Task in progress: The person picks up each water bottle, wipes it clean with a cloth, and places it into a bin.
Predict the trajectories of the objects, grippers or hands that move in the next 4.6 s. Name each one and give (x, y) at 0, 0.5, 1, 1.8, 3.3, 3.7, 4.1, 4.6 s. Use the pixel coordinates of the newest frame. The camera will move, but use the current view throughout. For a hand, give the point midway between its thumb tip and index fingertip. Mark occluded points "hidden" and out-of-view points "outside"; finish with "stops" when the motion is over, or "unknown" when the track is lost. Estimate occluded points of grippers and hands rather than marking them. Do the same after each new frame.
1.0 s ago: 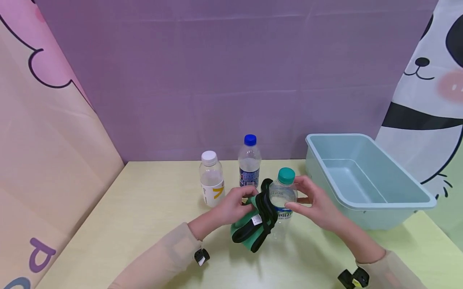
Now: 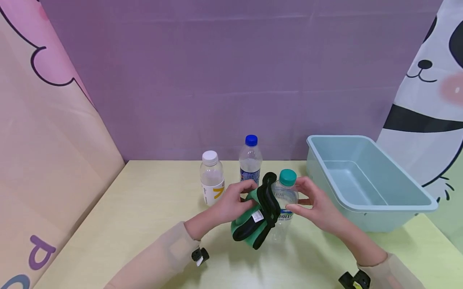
green cloth with black trim: (258, 213) (261, 202) (260, 206) (254, 225) (254, 223) (254, 226) (259, 210) (263, 201)
left hand: (251, 197) (255, 184) (254, 190) (251, 209) (252, 206) (250, 210) (253, 194) (257, 183)

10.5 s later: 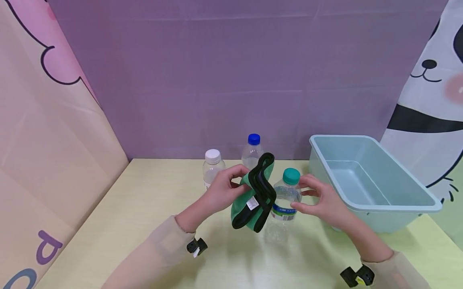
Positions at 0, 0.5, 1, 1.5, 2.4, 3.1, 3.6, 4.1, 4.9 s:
green cloth with black trim: (254, 196) (261, 202) (258, 217) (255, 224) (262, 203) (256, 227) (259, 220) (264, 200) (257, 223)
left hand: (246, 181) (257, 186) (255, 202) (254, 208) (256, 188) (253, 212) (253, 204) (257, 185) (253, 208)

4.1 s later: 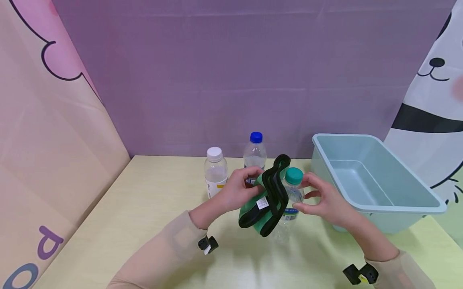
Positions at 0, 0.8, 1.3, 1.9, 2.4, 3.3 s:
green cloth with black trim: (265, 199) (258, 221) (258, 221) (264, 202) (252, 204) (242, 210)
clear bottle with teal cap: (290, 209) (287, 208) (286, 207) (289, 209) (286, 207) (318, 178)
left hand: (259, 184) (255, 207) (255, 206) (257, 185) (246, 188) (236, 195)
right hand: (285, 193) (285, 193) (285, 193) (285, 193) (285, 192) (322, 163)

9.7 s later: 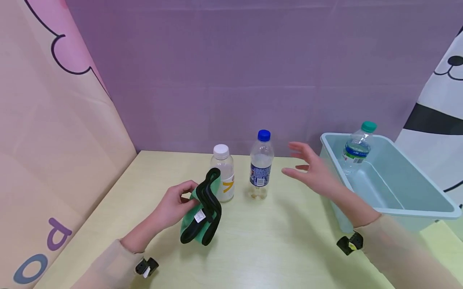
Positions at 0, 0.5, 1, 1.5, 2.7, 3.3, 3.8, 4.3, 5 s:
green cloth with black trim: (203, 210) (197, 210) (198, 209) (205, 208) (234, 200) (259, 187) (260, 191) (255, 218) (260, 198)
clear bottle with blue cap: (261, 165) (261, 165) (261, 165) (265, 169) (283, 195) stops
left hand: (196, 196) (191, 196) (190, 195) (196, 195) (227, 185) (251, 172) (255, 177) (250, 201) (252, 183)
right hand: (278, 156) (262, 150) (257, 149) (262, 153) (281, 178) (280, 180) (280, 184) stops

